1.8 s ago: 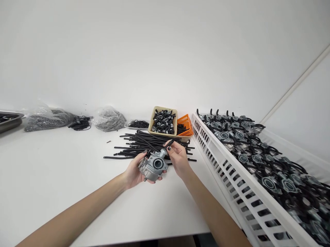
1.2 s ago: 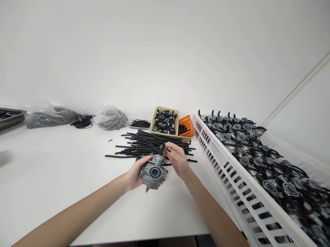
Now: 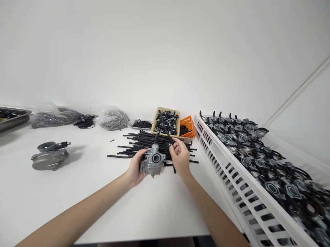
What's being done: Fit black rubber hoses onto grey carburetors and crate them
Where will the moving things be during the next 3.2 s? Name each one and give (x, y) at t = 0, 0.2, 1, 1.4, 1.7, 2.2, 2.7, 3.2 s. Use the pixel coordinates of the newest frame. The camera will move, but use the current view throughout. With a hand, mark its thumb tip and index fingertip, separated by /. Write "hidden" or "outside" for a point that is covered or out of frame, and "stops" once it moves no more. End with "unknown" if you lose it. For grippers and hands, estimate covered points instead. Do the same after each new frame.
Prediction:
grey carburetor: (154, 161) (152, 158) (153, 159) (153, 159) (157, 165) (150, 158) (146, 154) (144, 153)
black rubber hose: (172, 150) (177, 142) (183, 144) (184, 143) (181, 142) (173, 139) (189, 149) (182, 148)
left hand: (149, 150)/(156, 149) (147, 149)/(154, 149) (148, 150)/(154, 150) (149, 150)/(155, 150) (153, 153)/(158, 153) (144, 146)/(152, 148) (141, 145)/(146, 146) (139, 144)/(143, 145)
right hand: (172, 146)/(171, 139) (174, 144)/(176, 137) (180, 142)/(182, 142) (180, 142)/(182, 142) (173, 143)/(172, 144) (174, 146)/(167, 148) (172, 142)/(167, 148) (172, 143)/(169, 150)

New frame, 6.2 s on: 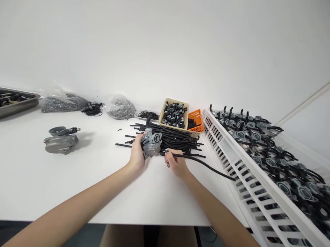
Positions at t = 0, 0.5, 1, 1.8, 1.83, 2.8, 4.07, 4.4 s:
black rubber hose: (199, 161) (199, 158) (197, 171) (197, 163) (195, 161) (190, 157) (190, 180) (179, 146)
right hand: (167, 150)/(171, 163) (164, 152)/(169, 164) (163, 151)/(166, 161) (163, 151)/(167, 162) (163, 150)/(167, 162) (162, 150)/(163, 161) (161, 152)/(161, 160) (162, 151)/(166, 154)

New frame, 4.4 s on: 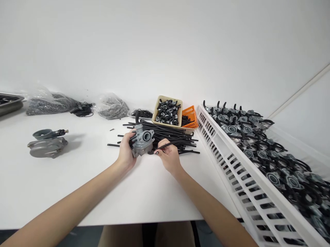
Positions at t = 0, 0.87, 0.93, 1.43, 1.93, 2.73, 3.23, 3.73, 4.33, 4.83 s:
grey carburetor: (143, 141) (146, 144) (146, 145) (148, 150) (148, 145) (143, 138) (145, 140) stops
black rubber hose: (171, 143) (155, 129) (154, 128) (151, 126) (137, 135) (143, 136) (145, 136) stops
left hand: (135, 133)/(138, 132) (139, 135)/(144, 134) (139, 134)/(143, 134) (142, 137)/(147, 140) (141, 133)/(147, 133) (140, 134)/(138, 129) (142, 135)/(141, 131) (142, 136)/(142, 132) stops
right hand: (153, 149)/(158, 152) (152, 149)/(155, 133) (152, 150)/(155, 132) (150, 163)/(154, 132) (155, 149)/(160, 130) (152, 151)/(151, 150) (155, 150)/(154, 151) (159, 147)/(157, 152) (161, 147)/(157, 152) (159, 148)/(157, 155)

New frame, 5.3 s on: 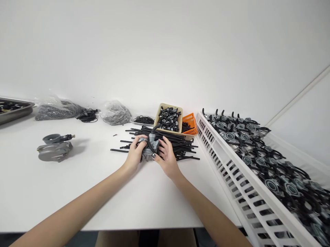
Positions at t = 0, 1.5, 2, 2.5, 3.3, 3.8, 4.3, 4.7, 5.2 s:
grey carburetor: (150, 147) (256, 182) (292, 142) (254, 136) hidden hidden hidden hidden hidden
black rubber hose: (149, 143) (315, 197) (303, 140) (259, 136) hidden hidden hidden hidden hidden
metal cap with black rubber elbow: hidden hidden hidden hidden hidden hidden (170, 126) (182, 129) (176, 146)
right hand: (153, 155)/(162, 139) (250, 194)/(294, 179) (289, 149)/(301, 135) (252, 140)/(254, 131) unknown

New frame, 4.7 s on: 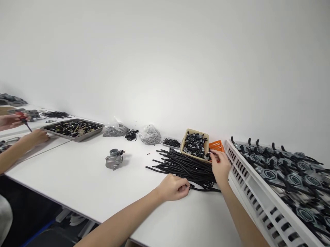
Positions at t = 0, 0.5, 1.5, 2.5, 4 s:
grey carburetor: (114, 159) (115, 159) (133, 173) (183, 197) (184, 196)
metal cap with black rubber elbow: (210, 156) (205, 173) (200, 179) (204, 174) (199, 176)
left hand: (186, 187)/(187, 190) (128, 163)/(123, 156) (141, 182)/(146, 173) (196, 188)/(197, 190) (193, 186)/(192, 183)
right hand: (211, 154)/(209, 153) (208, 169)/(209, 172) (203, 172)/(203, 176) (209, 166)/(209, 171) (201, 175)/(203, 174)

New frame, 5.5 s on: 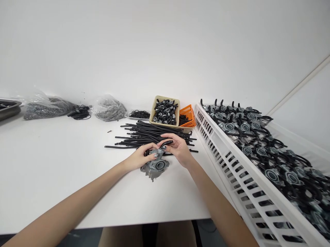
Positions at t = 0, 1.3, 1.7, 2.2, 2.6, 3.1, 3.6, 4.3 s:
right hand: (163, 147)/(161, 137) (159, 148)/(161, 139) (159, 146)/(160, 140) (157, 148)/(159, 141) (162, 147)/(157, 142) (158, 154)/(153, 147) (163, 153)/(161, 146) (162, 153)/(160, 145)

